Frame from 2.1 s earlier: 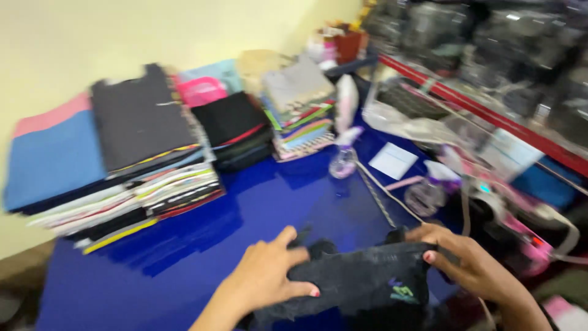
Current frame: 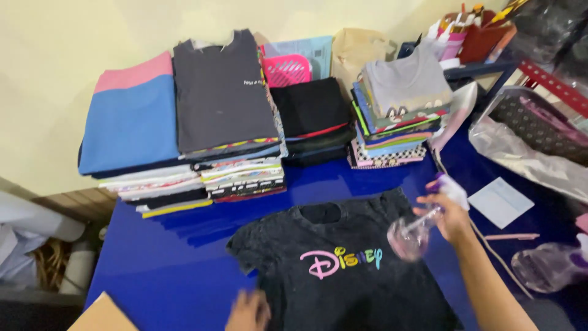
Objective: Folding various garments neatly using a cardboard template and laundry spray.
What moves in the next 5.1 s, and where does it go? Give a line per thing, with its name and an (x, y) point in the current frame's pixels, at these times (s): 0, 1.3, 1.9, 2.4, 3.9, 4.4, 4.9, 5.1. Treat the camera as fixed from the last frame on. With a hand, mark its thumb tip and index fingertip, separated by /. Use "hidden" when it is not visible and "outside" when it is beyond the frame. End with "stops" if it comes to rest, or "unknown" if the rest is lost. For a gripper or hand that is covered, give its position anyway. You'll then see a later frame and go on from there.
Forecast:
black Disney T-shirt: (345, 271) (329, 325) (334, 250) (338, 254) (301, 274) (359, 273) (354, 285) (355, 284)
clear spray bottle with purple collar: (416, 230) outside (379, 304) (445, 293) (528, 311) stops
right hand: (431, 199)/(432, 187) outside (345, 277)/(340, 256) (440, 260)/(448, 250) (398, 319)/(399, 300) outside/(465, 329) outside/(471, 328) outside/(472, 322)

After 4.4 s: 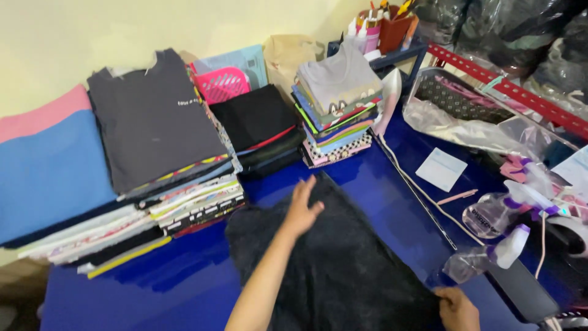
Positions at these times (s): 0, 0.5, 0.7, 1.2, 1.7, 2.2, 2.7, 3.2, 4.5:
black Disney T-shirt: (335, 267) (333, 279) (334, 279) (336, 289) (330, 286) (302, 262) (313, 270) (320, 283) outside
left hand: (318, 207)/(310, 183) outside outside outside (256, 322)/(240, 310) (226, 241)/(221, 239) (266, 287)/(246, 266) (254, 320)/(247, 324) outside
right hand: (440, 300)/(437, 291) (440, 301)/(441, 288) (442, 291)/(441, 283) (472, 317)/(458, 301) (395, 321)/(393, 291) (319, 221)/(326, 198) (341, 253)/(346, 225) (348, 310)/(350, 278) outside

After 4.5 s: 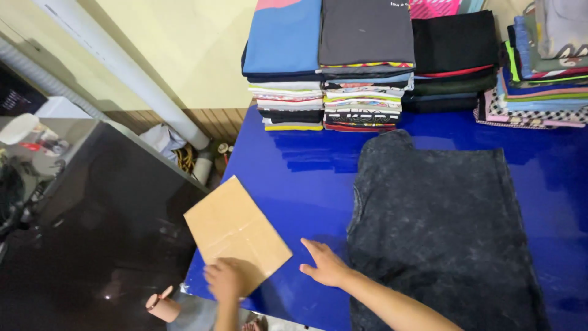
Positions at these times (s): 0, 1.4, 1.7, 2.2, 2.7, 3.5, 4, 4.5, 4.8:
black Disney T-shirt: (436, 234) (436, 234) (460, 259) (456, 229) (448, 201) (450, 208) (444, 221) (439, 215) (439, 215)
cardboard folding template: (237, 234) (422, 226) (430, 210) stops
left hand: (237, 262)/(216, 262) (353, 238)/(349, 226) (352, 287)/(363, 280) (361, 216)/(363, 210) (357, 192)/(359, 179) (376, 207)/(377, 196) (385, 233)/(391, 224) (404, 198)/(391, 176) (406, 215)/(388, 184)
right hand: (303, 266)/(306, 238) (472, 228)/(489, 203) (510, 320)/(502, 295) (520, 249)/(520, 238) (505, 221)/(514, 209) (515, 218)/(514, 206) (505, 225)/(507, 217) (495, 205)/(505, 189) (505, 222)/(523, 208)

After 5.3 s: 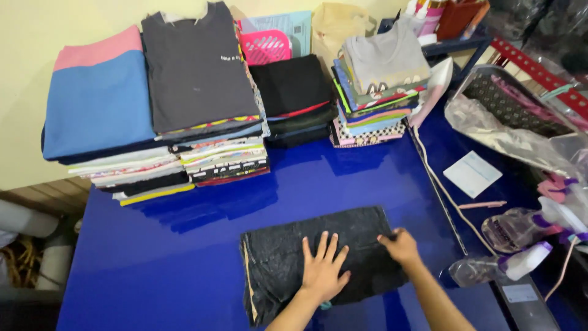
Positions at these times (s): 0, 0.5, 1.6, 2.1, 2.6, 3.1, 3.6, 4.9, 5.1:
black Disney T-shirt: (317, 262) (314, 262) (313, 267) (313, 267) (313, 267) (313, 267) (305, 261) (318, 260) (311, 261)
cardboard folding template: (248, 276) (248, 276) hidden (242, 275) (198, 293) (185, 307) stops
left hand: (349, 274)/(345, 245) (374, 287)/(368, 256) (275, 253)/(271, 236) (246, 272)/(245, 272) (149, 298)/(147, 298) (282, 264)/(285, 253) (348, 275)/(357, 255) (303, 256)/(286, 244) (294, 262)/(287, 245)
right hand: (379, 235)/(393, 232) (369, 249)/(371, 231) (349, 253)/(352, 229) (350, 251)/(351, 229) (350, 251)/(351, 229) (370, 286)/(375, 272) (371, 246)/(380, 240) (323, 255)/(320, 247) (325, 259)/(326, 232)

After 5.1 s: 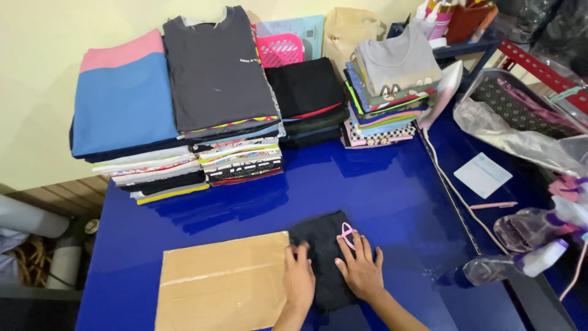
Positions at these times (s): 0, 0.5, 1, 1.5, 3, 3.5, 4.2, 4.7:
black Disney T-shirt: (326, 260) (336, 262) (315, 244) (330, 271) (395, 67) (388, 47) stops
left hand: (309, 261)/(302, 244) (322, 289)/(313, 272) (307, 259)/(325, 264) (292, 249)/(290, 237) (321, 239)/(316, 228) (336, 225)/(333, 215) outside outside
right hand: (339, 259)/(341, 232) (349, 246)/(360, 237) (339, 281)/(327, 260) (365, 253)/(366, 243) (402, 96)/(389, 61) (382, 241)/(386, 221) outside outside

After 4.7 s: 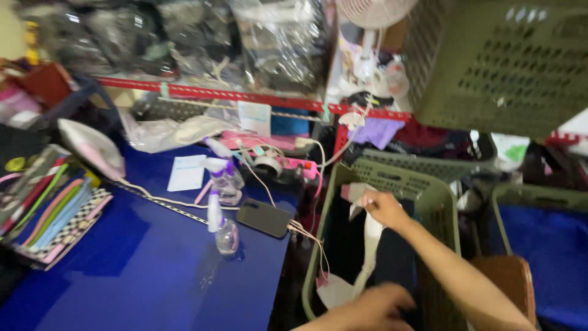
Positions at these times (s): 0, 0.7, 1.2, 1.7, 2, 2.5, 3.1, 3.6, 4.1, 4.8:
white and pink long-sleeved shirt: (367, 244) outside outside outside outside outside outside outside outside outside
left hand: (404, 329)/(408, 306) (63, 327)/outside outside outside outside outside outside outside outside outside
right hand: (367, 205)/(367, 205) (9, 246)/(1, 257) outside outside outside outside outside outside outside outside

